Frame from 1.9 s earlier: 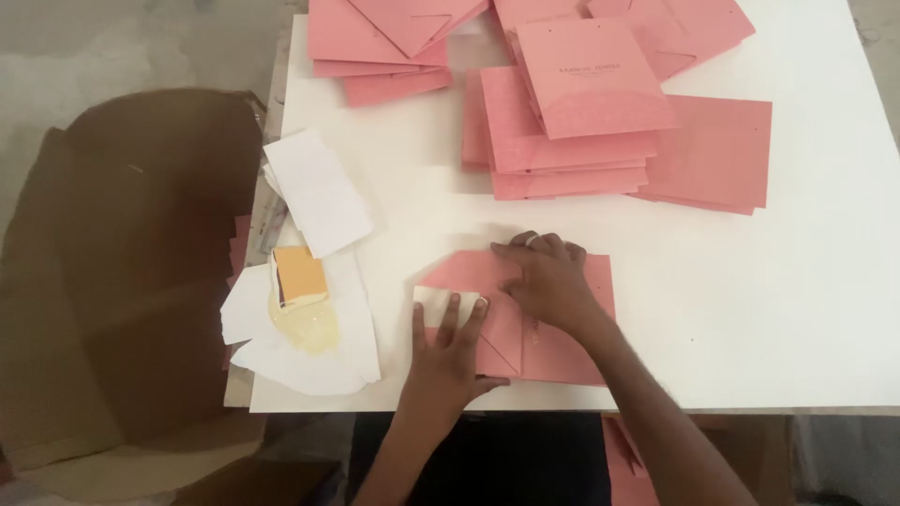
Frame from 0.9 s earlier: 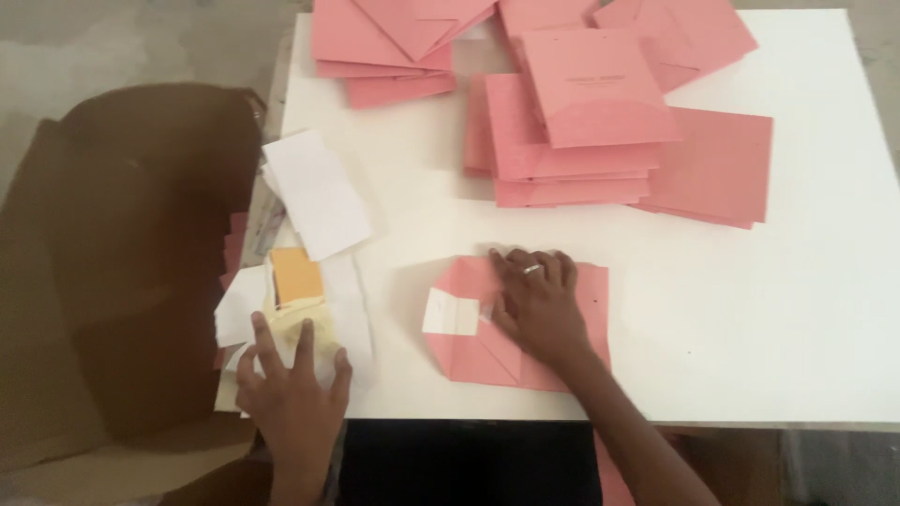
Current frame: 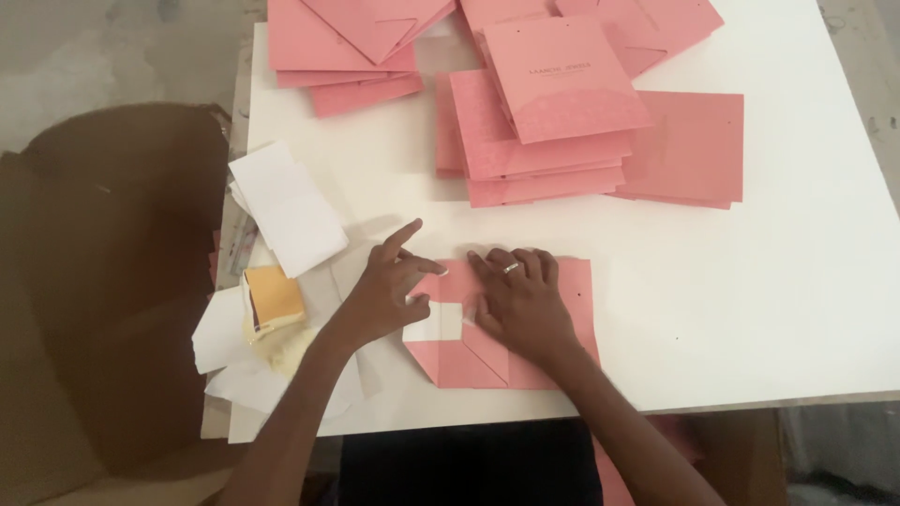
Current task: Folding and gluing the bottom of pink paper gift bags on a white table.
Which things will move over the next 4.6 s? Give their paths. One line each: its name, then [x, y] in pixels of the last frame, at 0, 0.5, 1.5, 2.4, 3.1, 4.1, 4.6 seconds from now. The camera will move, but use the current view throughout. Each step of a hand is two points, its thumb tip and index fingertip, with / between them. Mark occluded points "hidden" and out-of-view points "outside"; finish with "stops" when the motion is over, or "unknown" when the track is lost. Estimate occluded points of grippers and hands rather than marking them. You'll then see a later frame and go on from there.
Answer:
left hand: [422, 301]/[440, 268] [415, 310]/[432, 282] [406, 283]/[421, 283] [400, 295]/[416, 293] [393, 336]/[407, 303] [397, 386]/[413, 346] [419, 400]/[429, 367]

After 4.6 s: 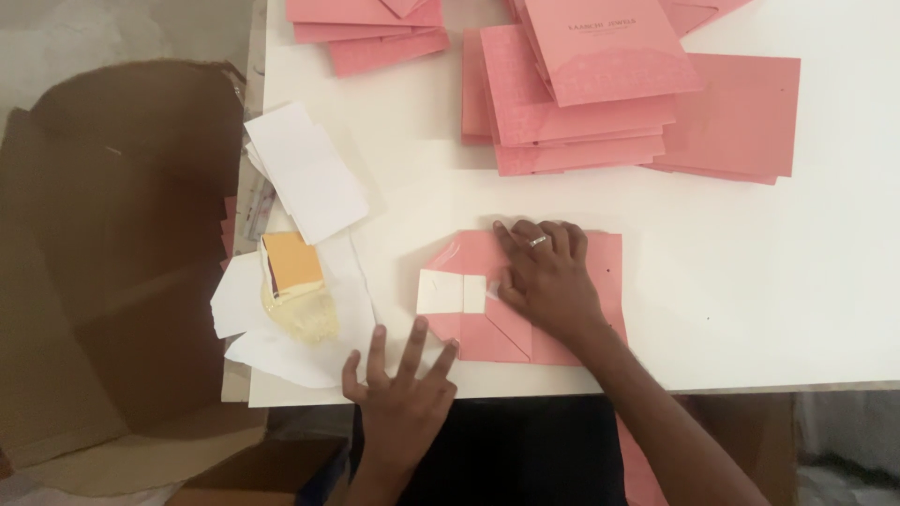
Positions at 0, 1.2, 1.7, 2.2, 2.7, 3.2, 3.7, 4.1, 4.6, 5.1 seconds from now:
pink paper gift bag: [607, 38] [607, 38] [607, 38] [607, 38] [607, 38] [607, 38] [607, 38] [607, 38] [607, 38] outside
left hand: [439, 375]/[451, 342] [336, 359]/[311, 324] [477, 329]/[478, 293] [436, 371]/[436, 322] [427, 352]/[430, 323] [425, 315]/[423, 296] [444, 287]/[444, 269] [473, 302]/[434, 253] [500, 241]/[447, 179] [592, 67]/outside
right hand: [507, 273]/[502, 227] [505, 277]/[503, 228] [504, 275]/[506, 227] [505, 280]/[504, 229] [504, 276]/[503, 229] [506, 277]/[506, 228] [506, 276]/[506, 228] [511, 270]/[506, 229] [496, 289]/[505, 230] [489, 288]/[504, 234]

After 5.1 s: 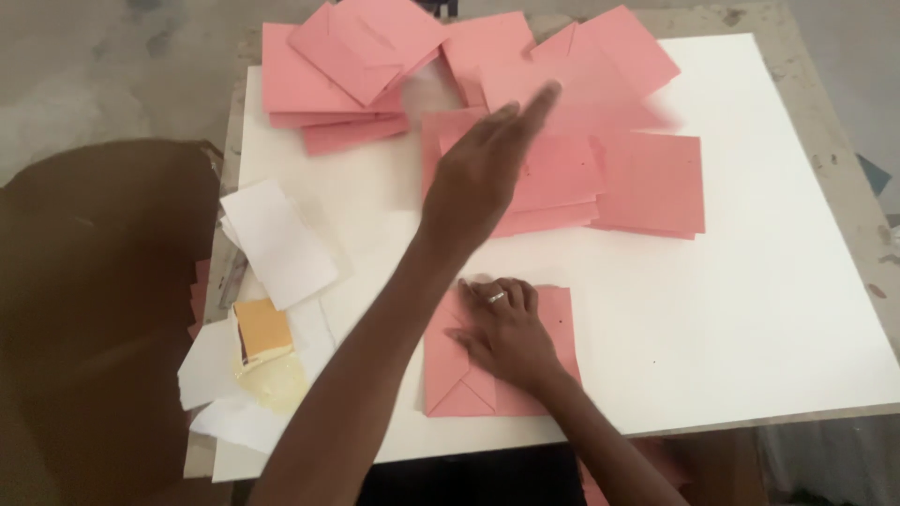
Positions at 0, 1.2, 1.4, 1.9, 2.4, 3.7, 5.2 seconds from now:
pink paper gift bag: [577, 96] [513, 353] [505, 352] stops
left hand: [524, 144]/[548, 91] [482, 394]/[465, 334] [469, 390]/[450, 333] [454, 389]/[436, 335] [455, 375]/[453, 333] [406, 368]/[388, 340] [416, 316]/[429, 291]
right hand: [452, 335]/[464, 284] [577, 272]/[566, 262] [558, 264]/[557, 254] [488, 326]/[486, 285] [481, 329]/[475, 288] [479, 330]/[463, 284] [471, 333]/[460, 285]

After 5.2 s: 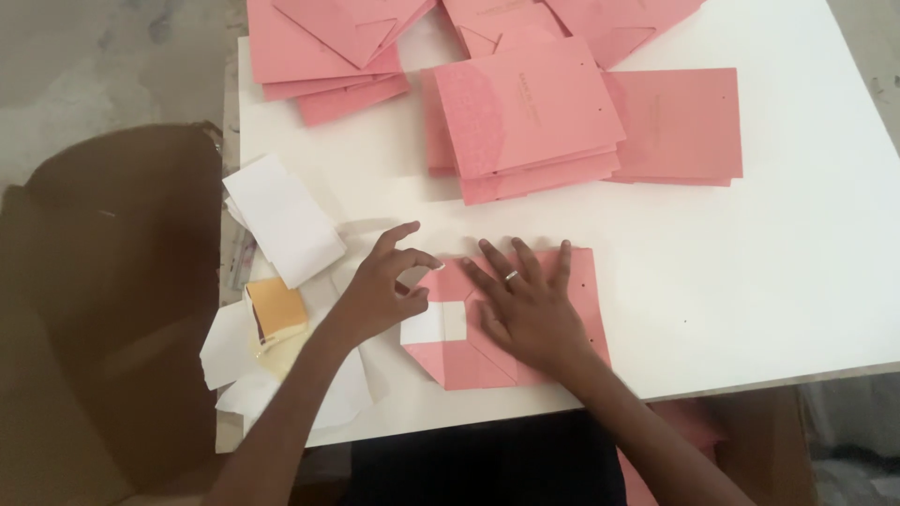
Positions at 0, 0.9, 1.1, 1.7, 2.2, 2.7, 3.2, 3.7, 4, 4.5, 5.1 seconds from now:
left hand: [423, 293]/[434, 266] [381, 315]/[407, 304] [400, 299]/[430, 283] [371, 319]/[398, 311] [380, 340]/[403, 312] [376, 356]/[400, 339] [403, 400]/[417, 354] [417, 404]/[423, 369] [407, 387]/[408, 358] [423, 401]/[431, 374] [452, 362]/[442, 347]

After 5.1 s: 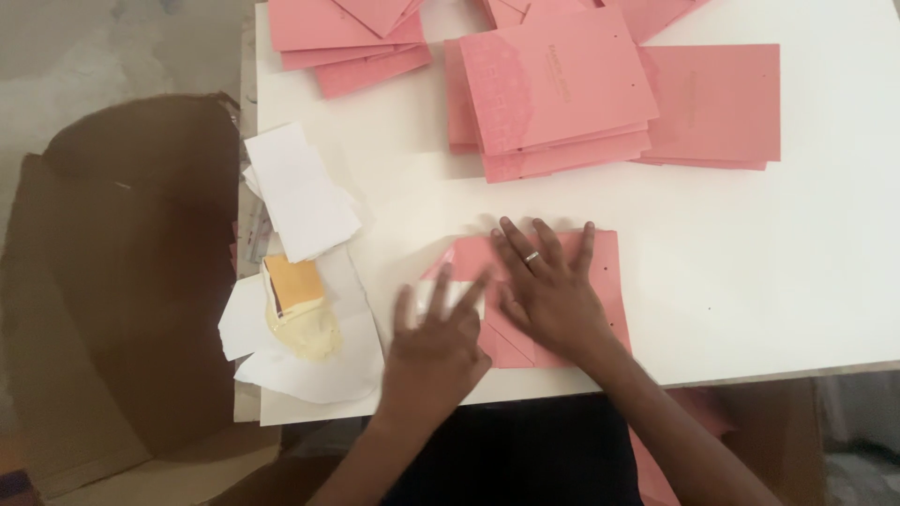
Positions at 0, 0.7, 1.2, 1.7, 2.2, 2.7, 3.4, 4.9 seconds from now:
pink paper gift bag: [532, 299] [537, 304] [536, 305] [538, 329] hidden hidden hidden hidden
pink paper gift bag: [557, 80] [557, 80] [555, 83] [544, 214] [548, 321] [545, 313] [537, 310] [534, 310]
left hand: [472, 342]/[463, 326] [484, 315]/[458, 270] [502, 159]/[527, 87] [452, 138]/[384, 80] [482, 262]/[434, 234] [476, 274]/[448, 229] [502, 341]/[471, 281] [488, 294]/[496, 246]
right hand: [498, 289]/[500, 233] [491, 298]/[514, 224] [491, 299]/[482, 254] [514, 318]/[522, 317] [533, 290]/[534, 262] [569, 261]/[578, 218] [515, 272]/[509, 228] [511, 270]/[510, 231]

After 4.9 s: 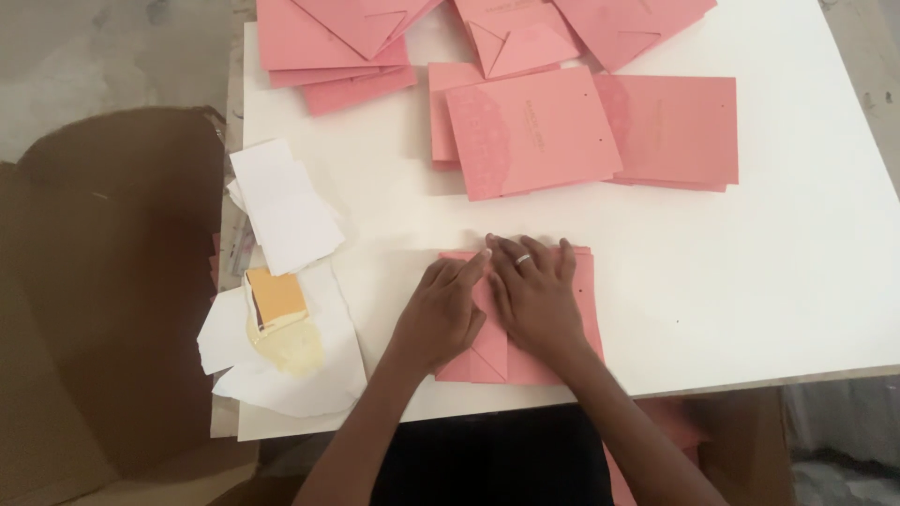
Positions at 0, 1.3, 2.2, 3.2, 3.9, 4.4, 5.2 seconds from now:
left hand: [471, 302]/[480, 255] [482, 341]/[479, 287] [478, 357]/[471, 316] [471, 334]/[488, 274] [460, 326]/[490, 290] [416, 331]/[439, 277] [475, 335]/[483, 289]

